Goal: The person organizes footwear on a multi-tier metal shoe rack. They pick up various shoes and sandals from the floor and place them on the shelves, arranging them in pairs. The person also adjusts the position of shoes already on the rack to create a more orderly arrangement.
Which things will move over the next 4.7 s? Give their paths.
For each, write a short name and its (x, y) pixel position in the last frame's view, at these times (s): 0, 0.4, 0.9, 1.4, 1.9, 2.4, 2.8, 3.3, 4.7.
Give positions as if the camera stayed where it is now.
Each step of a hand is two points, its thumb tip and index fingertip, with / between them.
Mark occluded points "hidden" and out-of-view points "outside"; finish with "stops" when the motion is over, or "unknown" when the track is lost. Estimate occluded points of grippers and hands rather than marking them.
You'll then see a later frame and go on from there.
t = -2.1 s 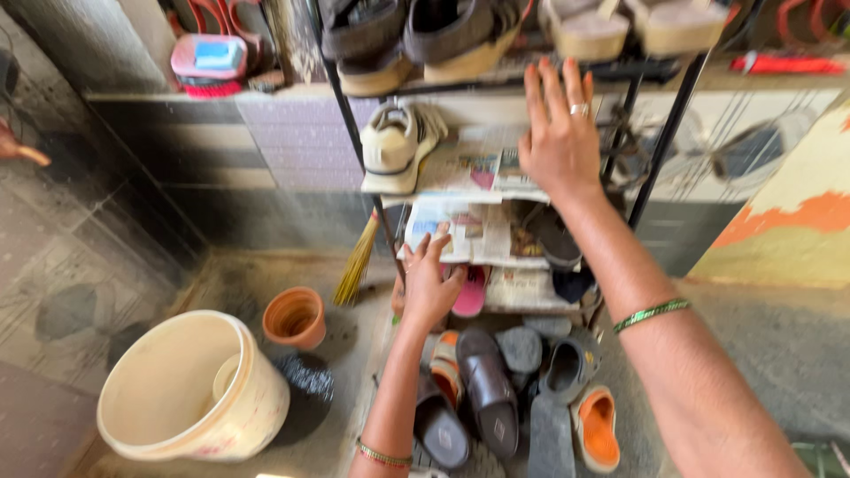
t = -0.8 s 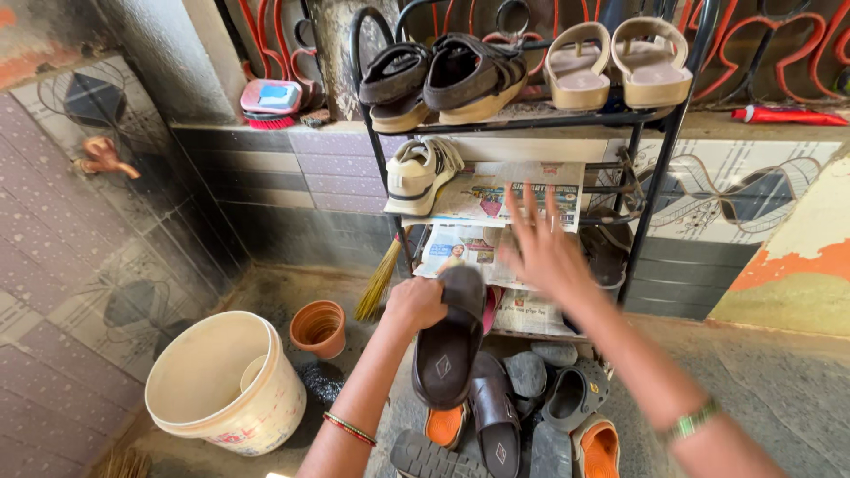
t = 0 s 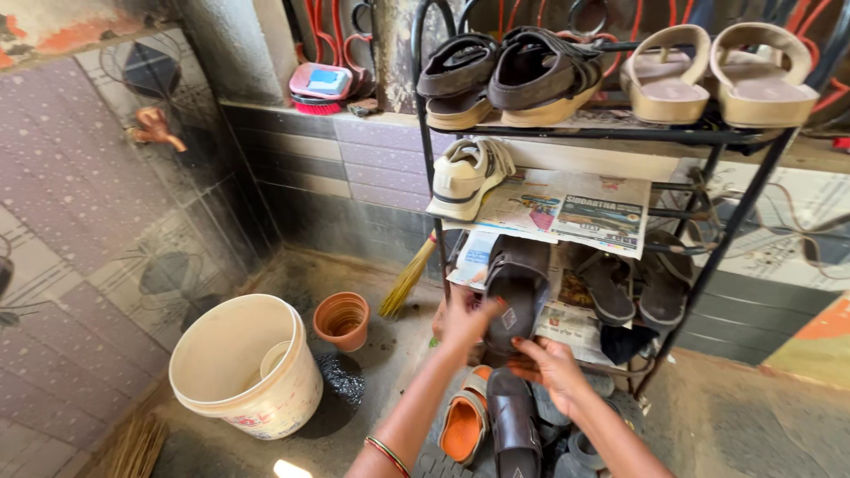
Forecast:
dark brown slide sandal: (515, 292) (495, 277) (473, 266) (468, 260) stops
dark brown slide sandal: (514, 425) (514, 425) (514, 425) (514, 425) (514, 425) (514, 425) (514, 425) (514, 425) (527, 355)
left hand: (501, 304)/(476, 282) (483, 303)/(480, 300) (459, 288)/(462, 288) (446, 283)/(436, 288) (477, 321)/(463, 276) (472, 320)/(462, 272) (455, 311)/(464, 274) (463, 326)/(464, 277) (465, 325)/(462, 272)
right hand: (520, 340)/(513, 342) (527, 329)/(542, 302) (575, 355)/(578, 301) (566, 363)/(575, 302) (564, 366)/(578, 304) (569, 372)/(582, 304) (565, 374)/(577, 306) (566, 372)/(580, 307) (567, 364)/(565, 331)

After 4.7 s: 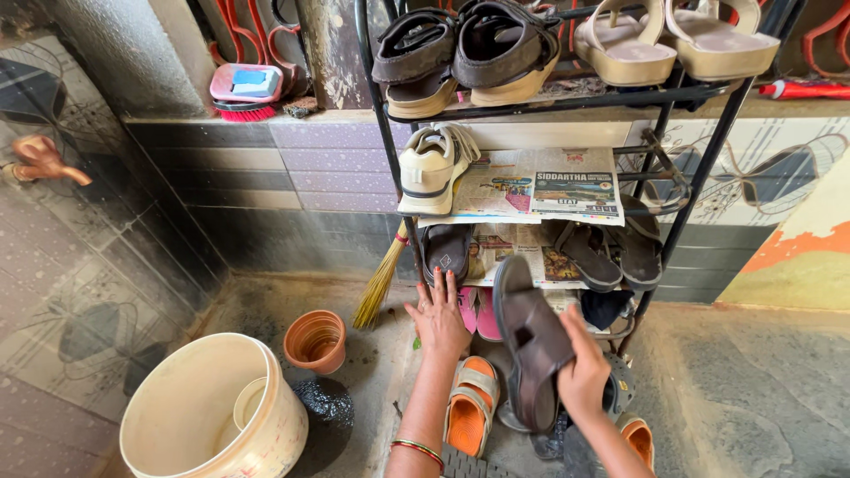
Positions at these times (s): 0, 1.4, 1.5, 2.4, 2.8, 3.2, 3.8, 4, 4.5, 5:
dark brown slide sandal: (529, 345) (511, 276) (511, 275) (496, 258) stops
dark flip-flop with pale edge: (588, 256) (588, 256) (588, 256) (588, 256) (588, 256) (588, 256) (588, 256) (588, 256) (601, 258) (607, 257)
left hand: (456, 325)/(445, 272) (519, 348)/(529, 309) (512, 343)/(523, 308) (501, 298)/(504, 270) (509, 325)/(518, 290) (497, 340)/(509, 319) (521, 353)/(525, 317) (532, 343)/(526, 280) (527, 327)/(511, 270) (525, 326)/(511, 269)
right hand: (568, 346)/(563, 314) (612, 333)/(595, 281) (609, 334)/(594, 280) (607, 336)/(594, 281) (607, 336)/(593, 280) (605, 336)/(592, 280) (600, 334)/(598, 281) (604, 333)/(604, 281) (626, 303)/(618, 277) (621, 299)/(618, 277)

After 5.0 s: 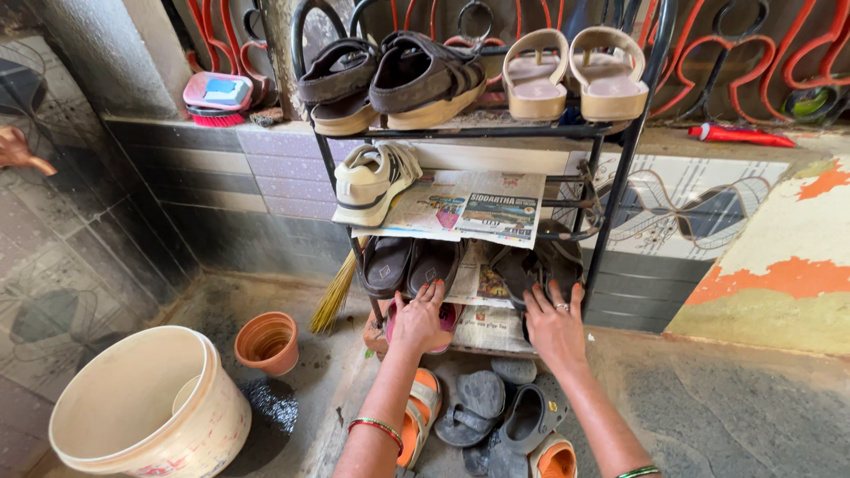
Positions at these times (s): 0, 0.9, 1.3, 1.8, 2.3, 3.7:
dark flip-flop with pale edge: (519, 272) (557, 265) (558, 267) stops
dark flip-flop with pale edge: (562, 264) (575, 251) (576, 257) (575, 263) (561, 287) (561, 287)
dusty gray sandal: (481, 393) (481, 393) (481, 393) (481, 393) (481, 393) (496, 296)
right hand: (530, 312)/(529, 291) (569, 297)/(561, 280) (555, 297)/(563, 280) (544, 321)/(542, 288) (507, 338)/(495, 312) (487, 335)/(477, 317)

